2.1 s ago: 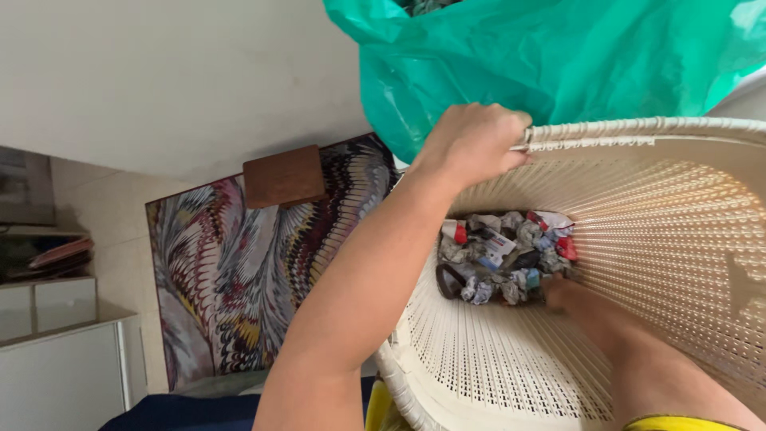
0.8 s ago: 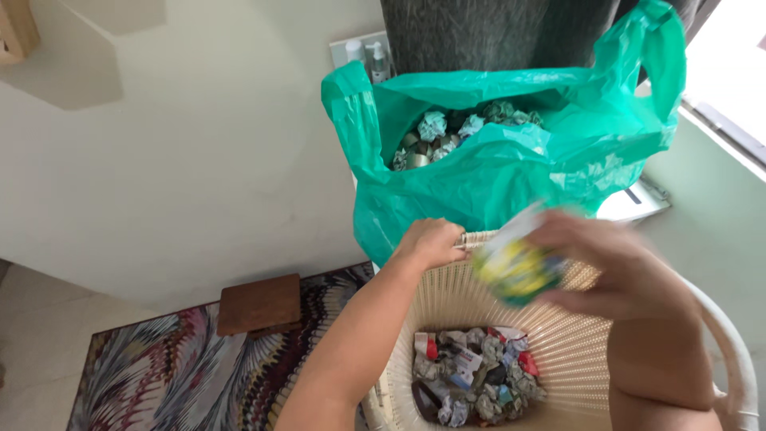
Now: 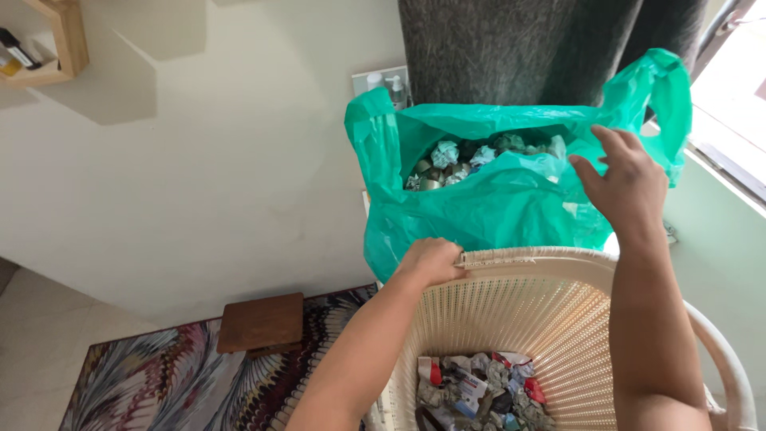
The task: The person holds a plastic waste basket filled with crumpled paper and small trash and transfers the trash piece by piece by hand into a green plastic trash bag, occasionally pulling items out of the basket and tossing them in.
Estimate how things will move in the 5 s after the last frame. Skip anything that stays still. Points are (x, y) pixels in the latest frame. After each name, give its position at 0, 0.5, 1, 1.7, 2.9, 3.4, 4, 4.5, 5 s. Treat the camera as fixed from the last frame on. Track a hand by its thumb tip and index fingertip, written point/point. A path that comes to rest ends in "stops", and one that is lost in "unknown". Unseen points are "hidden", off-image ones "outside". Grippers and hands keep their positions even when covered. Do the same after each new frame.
cream plastic basket: (539, 357) (539, 389) (522, 382) (524, 380) (551, 387) stops
green plastic trash bag: (509, 180) (509, 180) (509, 180) (509, 180) (509, 180) (509, 180) (509, 180) (501, 182) (493, 182)
dark brown leather strap: (429, 420) (429, 420) (429, 420) (424, 430) (515, 254) (518, 236) (580, 201) (675, 177) (514, 143)
left hand: (469, 277)/(452, 265) (474, 289)/(464, 276) (481, 293)/(473, 282) (487, 294)/(478, 282) (521, 303)/(512, 223) (520, 252)/(519, 243) (467, 214)/(439, 171) (464, 222)/(463, 225) (469, 246)/(464, 247)
right hand: (573, 160)/(594, 130) (483, 347)/(486, 342) outside/(465, 420) outside (520, 255)/(507, 254) (513, 251)/(508, 217) (564, 217)/(571, 193) (619, 187)/(663, 176) (508, 181)/(545, 109)

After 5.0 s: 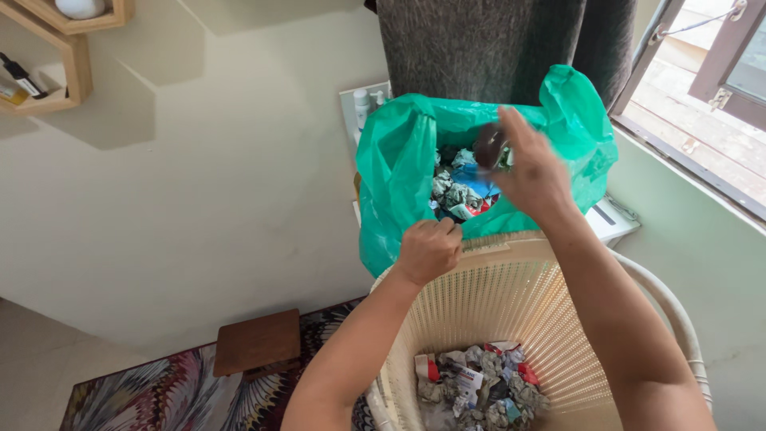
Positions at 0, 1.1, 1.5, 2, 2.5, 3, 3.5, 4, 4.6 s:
cream plastic basket: (521, 347) (514, 353) (497, 344) (501, 347) (528, 353) (526, 344) (517, 357) (522, 360) (506, 346)
dark brown leather strap: (488, 146) (438, 182) stops
grey crumpled wrapper: hidden hidden hidden outside (469, 407) (654, 150) hidden hidden hidden
red and white carton: (427, 368) (427, 368) (427, 368) (427, 368) (427, 368) (427, 368) (427, 368) (427, 368) (426, 384)
left hand: (456, 239)/(452, 240) (477, 275)/(466, 259) (474, 274)/(463, 262) (479, 274)/(469, 262) (479, 272)/(466, 261) (476, 269)/(462, 258) (460, 270)/(446, 261) (473, 276)/(457, 264) (472, 279)/(458, 266)
right hand: (485, 179)/(511, 115) (467, 401)/(473, 394) outside outside (481, 411)/(465, 407) (653, 178)/(659, 163) (588, 155)/(593, 144) (469, 391)/(477, 385) (435, 400)/(423, 386)

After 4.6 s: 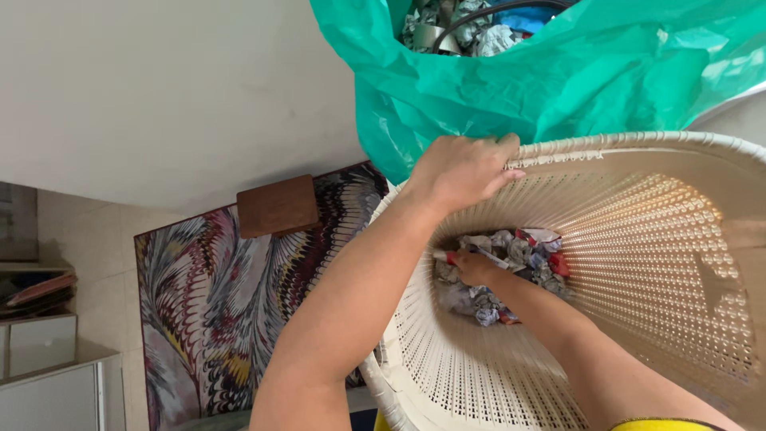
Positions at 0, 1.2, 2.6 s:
cream plastic basket: (557, 287) (574, 291) (574, 305)
red and white carton: (448, 257) (511, 291) hidden
left hand: (521, 174)/(503, 152) (523, 158)/(504, 138) (530, 166)/(508, 145)
right hand: (456, 274)/(444, 257) (484, 281)/(500, 262) (614, 245)/(602, 235)

